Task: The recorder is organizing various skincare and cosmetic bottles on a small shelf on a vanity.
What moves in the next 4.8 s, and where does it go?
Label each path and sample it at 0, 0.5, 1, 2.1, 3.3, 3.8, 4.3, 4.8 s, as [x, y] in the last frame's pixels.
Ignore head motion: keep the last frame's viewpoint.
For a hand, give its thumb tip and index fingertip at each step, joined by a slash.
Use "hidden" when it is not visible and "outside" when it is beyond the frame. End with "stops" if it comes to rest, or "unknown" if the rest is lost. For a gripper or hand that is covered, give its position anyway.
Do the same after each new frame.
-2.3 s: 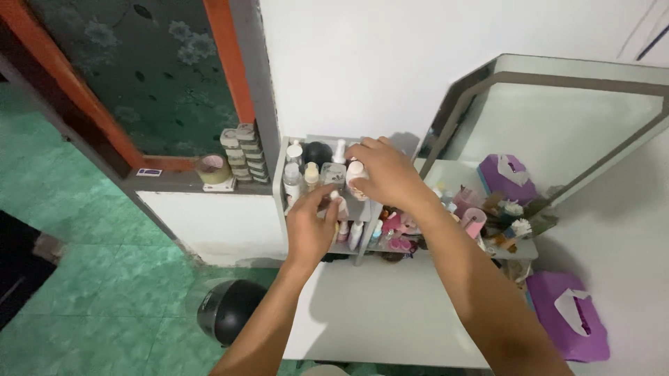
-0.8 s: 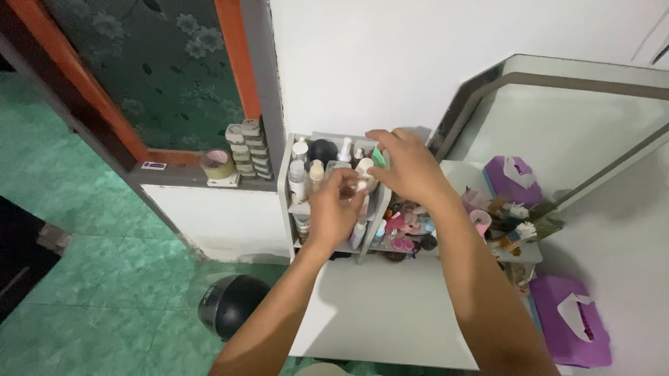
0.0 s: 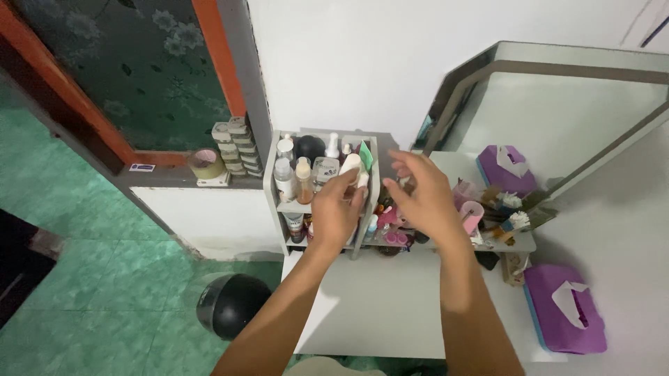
grey squeeze tube: [295, 226] [297, 226] [298, 226] [345, 285] [366, 272] stops
small red bottle: [310, 229] hidden hidden [363, 269] [385, 271] hidden hidden hidden
pale yellow pump bottle: [326, 226] [326, 226] [326, 226] [326, 226] [326, 226] [330, 224] [311, 258] [319, 268]
left hand: [363, 190]/[356, 173] [311, 229]/[304, 223] [307, 233]/[292, 217] [344, 286]/[343, 282] [347, 256]/[344, 243] [331, 218]/[323, 213] [288, 241]/[288, 231] [301, 248]/[302, 236]
right hand: [386, 182]/[389, 152] [358, 251]/[358, 241] [319, 262]/[317, 224] [358, 273]/[360, 268] [380, 274]/[387, 258] [375, 271]/[375, 264] [357, 271]/[357, 260] [341, 272]/[339, 256]

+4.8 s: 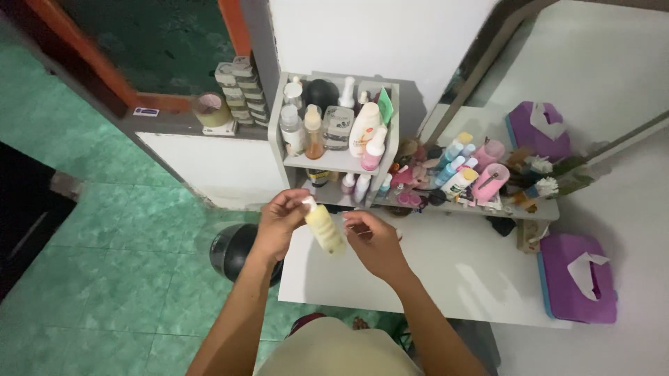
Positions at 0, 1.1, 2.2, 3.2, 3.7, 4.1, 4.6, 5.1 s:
pale yellow pump bottle: [324, 228] [387, 252] [388, 251] hidden hidden hidden hidden hidden
black tube with yellow label: [319, 178] [315, 179] [318, 178] [338, 241] [344, 251] [349, 258] stops
clear bottle with square silver cap: hidden hidden hidden [330, 227] [322, 226] [327, 240] [329, 245] [331, 244]
left hand: [307, 206]/[307, 194] [323, 180]/[301, 168] [326, 175]/[314, 167] [340, 249]/[341, 232] [330, 250]/[334, 228] [332, 256]/[336, 244] [333, 257]/[334, 254] [347, 191]/[342, 168]
right hand: [347, 232]/[346, 216] [383, 259]/[385, 244] [384, 258]/[387, 238] [346, 248]/[340, 230] [350, 251]/[351, 248] [356, 257]/[354, 256] [355, 257]/[359, 243] [351, 234]/[357, 215]

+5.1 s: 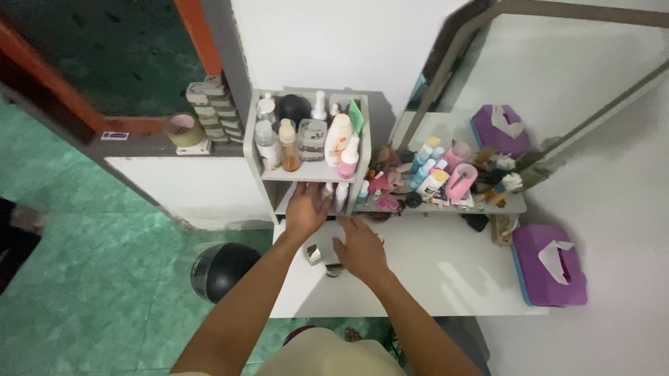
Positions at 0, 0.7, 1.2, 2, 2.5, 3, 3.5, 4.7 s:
small pink bottle with white cap: [327, 191] [309, 205] [295, 233] [303, 229] [304, 244] stops
slim white bottle: [341, 195] [337, 203] [342, 204] [330, 239] stops
left hand: [329, 199]/[322, 177] [315, 202]/[311, 193] [303, 234]/[300, 224] [312, 230]/[305, 218] [327, 189]/[318, 183] [317, 188]/[315, 188] [326, 204]/[315, 192] [318, 178]/[311, 165]
right hand: [336, 240]/[340, 221] [337, 209]/[341, 200] [338, 211]/[347, 198] [332, 243]/[338, 235] [340, 241]/[341, 235] [336, 240]/[340, 223] [332, 224]/[338, 198] [357, 284]/[351, 279]

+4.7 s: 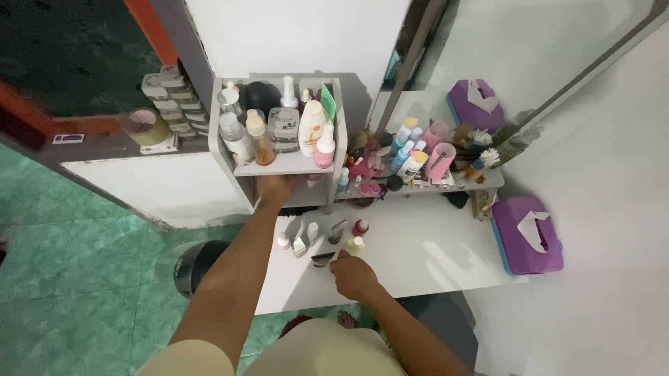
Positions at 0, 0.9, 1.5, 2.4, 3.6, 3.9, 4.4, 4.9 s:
lavender and cream tube: hidden hidden [288, 197] [333, 233] [372, 238] stops
coral pink spray bottle: hidden hidden [274, 197] [282, 237] [283, 243] [286, 244] [321, 226] [347, 227]
left hand: [295, 173]/[286, 160] [295, 173]/[291, 167] [292, 191]/[281, 201] [292, 210]/[296, 214] [293, 215]/[295, 213] [295, 214]/[298, 212] [311, 200]/[326, 198] [307, 182]/[298, 173]
right hand: [342, 278]/[335, 274] [343, 275]/[341, 256] [333, 243]/[335, 226] [346, 215]/[343, 214] [372, 237]/[384, 224] [376, 242]/[395, 219] [326, 256]/[329, 232] [370, 241]/[332, 232]

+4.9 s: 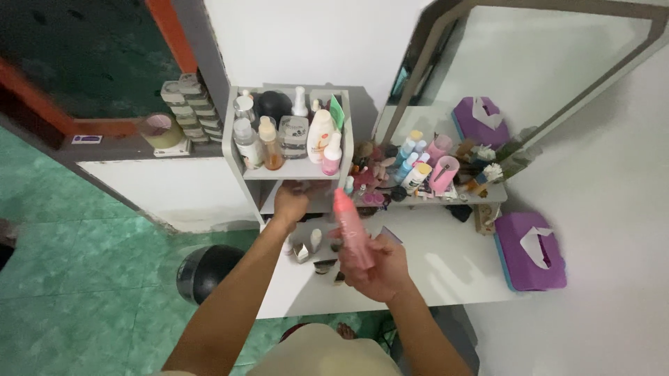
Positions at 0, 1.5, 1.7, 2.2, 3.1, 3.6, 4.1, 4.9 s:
coral pink spray bottle: [352, 230] [382, 192] [379, 200] [366, 199] [376, 184] [368, 189] [363, 202] [375, 204]
clear bottle with wide pink cap: [318, 187] [298, 208] [293, 230] [299, 224] [305, 209] [311, 190] [319, 194] [321, 208]
left hand: [314, 187]/[306, 179] [300, 192]/[295, 195] [294, 214]/[295, 219] [301, 217]/[306, 202] [311, 215]/[310, 183] [320, 210]/[311, 162] [329, 204]/[321, 164] [338, 226]/[328, 181]
right hand: [374, 244]/[337, 234] [390, 208]/[373, 188] [396, 210]/[355, 195] [385, 219]/[334, 191] [384, 200]/[364, 178] [372, 206]/[360, 181] [367, 215]/[352, 193] [351, 204]/[359, 197]

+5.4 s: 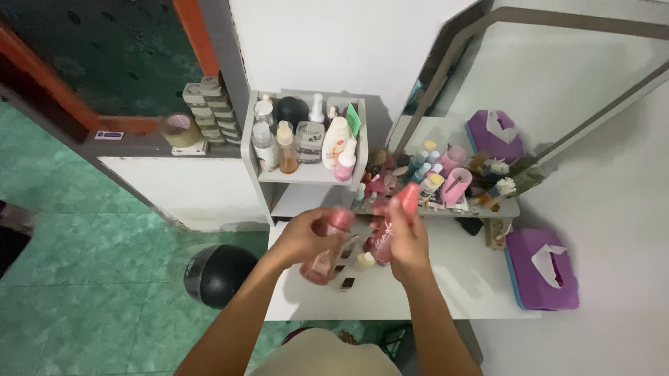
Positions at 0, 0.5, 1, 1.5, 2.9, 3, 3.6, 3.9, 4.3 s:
coral pink spray bottle: [393, 223] [403, 229] [408, 235] [393, 258] [368, 256] [369, 255] [365, 255] [357, 259] [363, 262]
clear bottle with wide pink cap: [326, 247] [314, 210] [319, 208] [330, 194] stops
small thin orange stick: hidden hidden hidden hidden hidden hidden [343, 242] [349, 238] [365, 225]
left hand: [344, 242]/[337, 221] [310, 200]/[298, 193] [315, 202]/[305, 190] [335, 184]/[330, 176] [285, 210]/[284, 208] [286, 210]/[283, 210] [341, 233]/[344, 234] [351, 231]/[351, 232] [365, 232]/[365, 233]
right hand: [394, 203]/[385, 207] [417, 206]/[398, 216] [423, 212]/[404, 221] [393, 239]/[384, 246] [373, 244]/[368, 243] [375, 245]/[369, 244] [370, 250]/[365, 242] [364, 266]/[358, 245] [369, 268]/[363, 249]

